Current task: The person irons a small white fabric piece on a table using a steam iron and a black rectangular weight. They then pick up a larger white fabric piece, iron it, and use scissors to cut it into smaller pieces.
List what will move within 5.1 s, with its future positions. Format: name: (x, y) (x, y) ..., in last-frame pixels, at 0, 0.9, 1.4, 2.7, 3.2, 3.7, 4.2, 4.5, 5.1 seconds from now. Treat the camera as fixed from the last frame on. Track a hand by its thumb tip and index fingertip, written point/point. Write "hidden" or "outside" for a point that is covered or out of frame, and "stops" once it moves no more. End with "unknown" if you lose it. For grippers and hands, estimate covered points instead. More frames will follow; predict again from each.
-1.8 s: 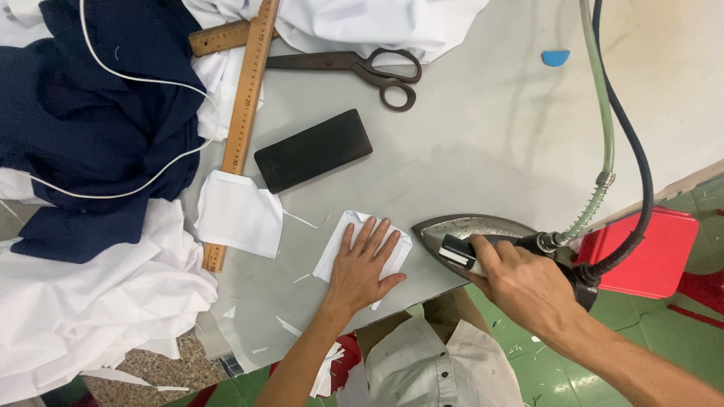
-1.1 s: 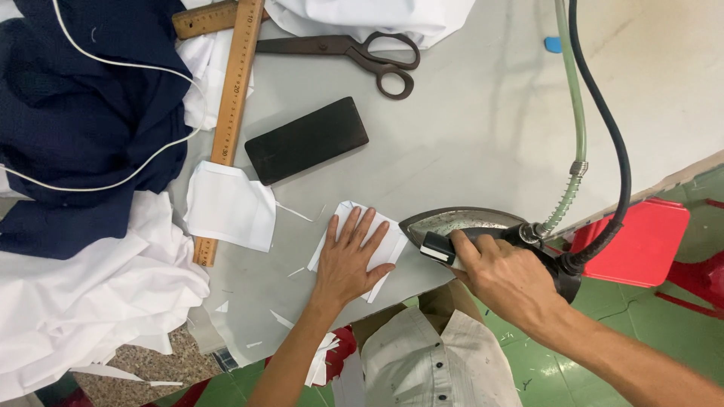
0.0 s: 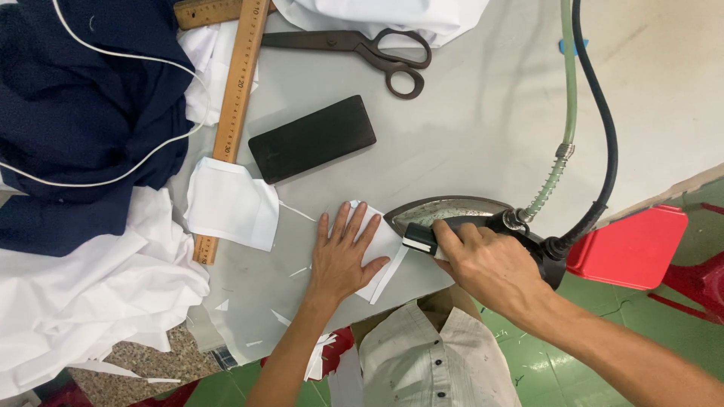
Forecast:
steam iron: (473, 237) (453, 224) (458, 228) (434, 227) (430, 226) (436, 224) (442, 227) (441, 229) (442, 223)
black rectangular weight: (312, 139) (312, 139) (312, 139) (296, 185) (267, 295) (268, 295) (279, 296) (294, 217) (333, 165)
left hand: (390, 259)/(377, 218) (386, 255)/(363, 215) (378, 247)/(361, 210) (310, 207)/(283, 173) (297, 288)/(263, 279) (296, 284)/(260, 277) (306, 285)/(265, 275) (319, 221)/(287, 188) (348, 183)/(353, 132)
right hand: (442, 259)/(445, 223) (421, 242)/(424, 206) (424, 249)/(428, 210) (386, 229)/(417, 212) (381, 220)/(416, 203) (383, 219)/(416, 198) (396, 233)/(417, 206) (394, 237)/(419, 213) (398, 233)/(422, 212)

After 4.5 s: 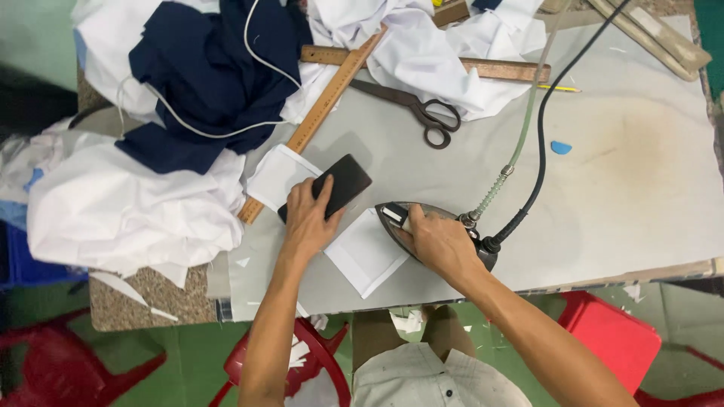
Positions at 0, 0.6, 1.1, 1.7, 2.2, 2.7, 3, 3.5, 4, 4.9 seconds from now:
steam iron: (433, 234) (436, 230) (489, 242) (546, 192) (543, 196) (534, 200) (521, 205) (520, 212) (524, 196) hidden
black rectangular weight: (330, 190) (368, 167) (388, 194) (397, 200) (397, 192) (389, 153) stops
small white fabric pocket piece: (365, 252) (365, 252) (365, 252) (365, 252) (365, 252) (372, 244) (374, 237) (279, 177) (264, 184) (285, 391)
small white fabric pocket piece: (279, 177) (279, 177) (279, 177) (279, 177) (279, 177) (279, 177) (279, 177) (279, 177) (280, 191) (284, 406)
left hand: (341, 211)/(328, 177) (371, 193)/(387, 155) (366, 209)/(409, 194) (374, 215)/(413, 197) (374, 208)/(412, 190) (357, 229)/(334, 209) (363, 224)/(351, 220) (287, 201)/(272, 208) (260, 197)/(270, 213) (287, 392)/(284, 387)
right hand: (397, 230)/(420, 219) (400, 230)/(422, 220) (455, 256)/(472, 241) (544, 225)/(568, 186) (525, 186)/(555, 158) (523, 187)/(553, 165) (516, 189)/(547, 172) (521, 193)/(555, 181) (512, 174)/(541, 150) (326, 346)/(330, 334)

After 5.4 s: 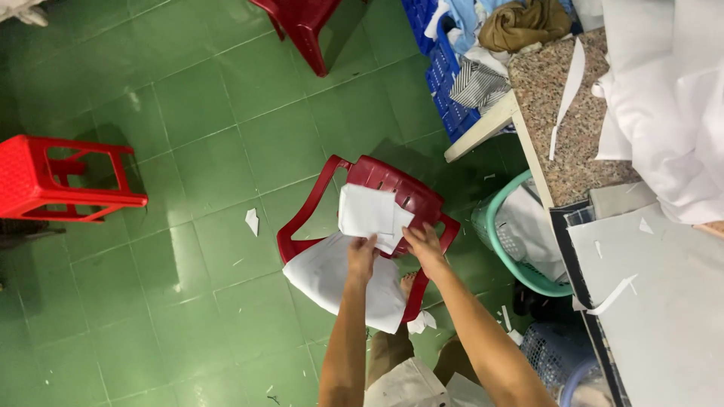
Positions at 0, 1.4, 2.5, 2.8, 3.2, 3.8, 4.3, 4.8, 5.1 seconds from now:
black rectangular weight: outside outside outside outside outside (698, 304) (691, 301) stops
left hand: (374, 235)/(372, 229) outside (701, 397)/(717, 371) (693, 371)/(715, 330) (676, 375)/(706, 337) (642, 318)/(666, 303) outside outside outside
right hand: (405, 229)/(417, 222) outside outside outside outside outside outside outside outside

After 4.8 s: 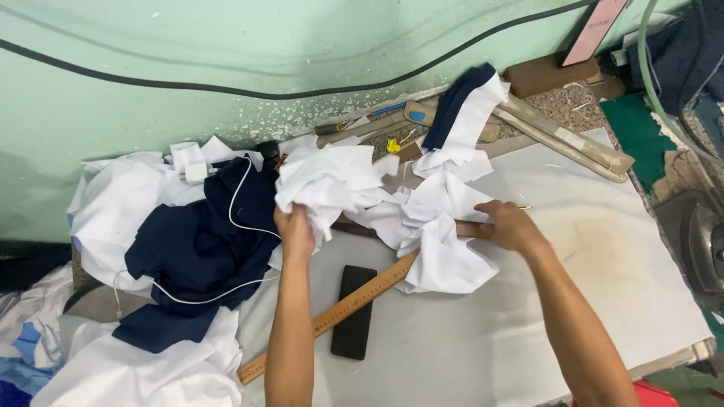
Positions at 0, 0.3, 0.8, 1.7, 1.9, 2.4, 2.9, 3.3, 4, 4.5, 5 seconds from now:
light wooden ruler: (330, 318) (330, 318) (330, 318) (330, 318) (330, 318) (340, 310) (451, 176) (465, 169) stops
dark wooden ruler: (462, 228) (458, 198) (526, 220) (423, 174) (414, 158) (427, 174) stops
white charging cable: (240, 287) (240, 287) (240, 287) (240, 287) (240, 287) (240, 287) (240, 287) (259, 248) (145, 148) (145, 148) hidden
bunch of white fabric scraps: (362, 198) (414, 225) (428, 207) (315, 157) stops
large crumpled white cloth: (136, 373) (136, 373) (136, 373) (136, 373) (136, 373) (136, 373) (136, 373) (136, 373) (166, 359) (112, 269) (114, 268)
long white fabric piece with two joined panels: hidden hidden hidden hidden hidden hidden hidden hidden hidden outside (172, 363)
left hand: (301, 197)/(298, 184) (401, 248)/(399, 228) (430, 194)/(431, 186) (362, 281)/(348, 266) (341, 350)/(326, 337) (361, 330)/(329, 320) (307, 297)/(290, 286) (255, 260)/(262, 271) (101, 336)/(76, 326) (291, 391)/(267, 382) (230, 385)/(217, 381)
right hand: (483, 228)/(478, 207) (510, 213)/(510, 207) (589, 292)/(592, 288) (487, 214)/(487, 198) (479, 196)/(484, 179) (405, 284)/(383, 256) (513, 217)/(517, 191) (439, 233)/(447, 201) (303, 297)/(307, 263) (204, 310)/(197, 306) unknown

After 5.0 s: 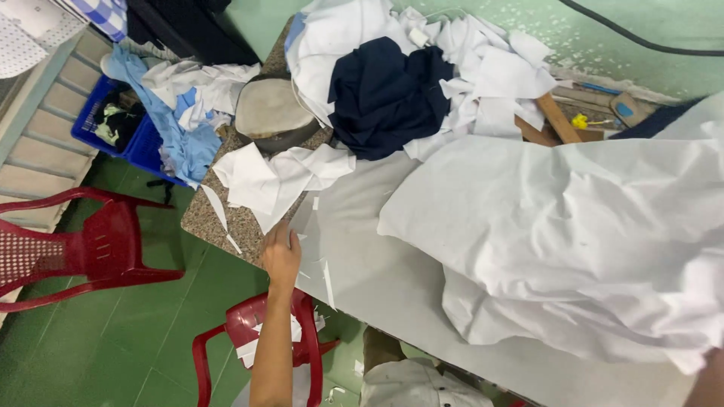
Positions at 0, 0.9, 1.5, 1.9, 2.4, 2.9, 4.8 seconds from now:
large crumpled white cloth: (321, 66) (361, 47) (376, 92) stops
long white fabric piece with two joined panels: (277, 179) (221, 207) (375, 236) (568, 341) (562, 327) (560, 335) (603, 325)
left hand: (294, 231)/(287, 221) (213, 216)/(219, 209) (405, 258)/(401, 259) (512, 351)/(514, 312) (357, 278)/(353, 266) (509, 296)/(521, 269) (593, 366)/(558, 328)

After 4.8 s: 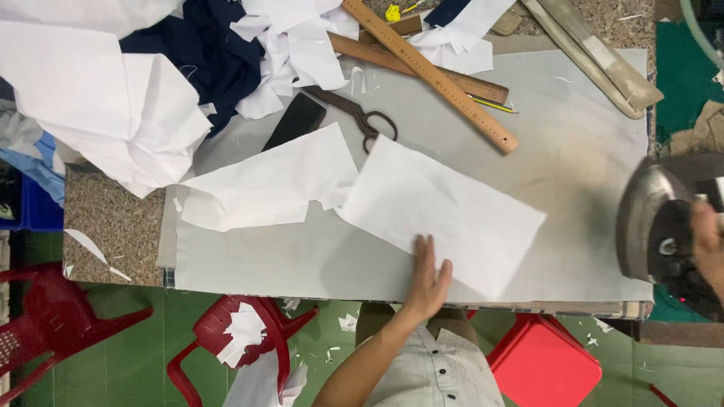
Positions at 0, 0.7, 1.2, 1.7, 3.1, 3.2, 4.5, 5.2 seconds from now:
steam iron: hidden (416, 250) (510, 240) (610, 197) (595, 187) (595, 187) (595, 187) hidden
large metal scissors: (355, 111) (355, 111) (355, 111) (355, 111) (355, 111) (355, 111) (355, 111) (401, 44)
long white fabric piece with two joined panels: (441, 215) (466, 222) (454, 211) (445, 207) (349, 248) (342, 247) (431, 199) (430, 173)
left hand: (440, 257)/(418, 232) (291, 226)/(271, 211) (339, 224)/(315, 206) (405, 207)/(393, 180) (240, 307)/(234, 306) (239, 308)/(242, 307) (398, 212)/(387, 180) (328, 211)/(304, 188)

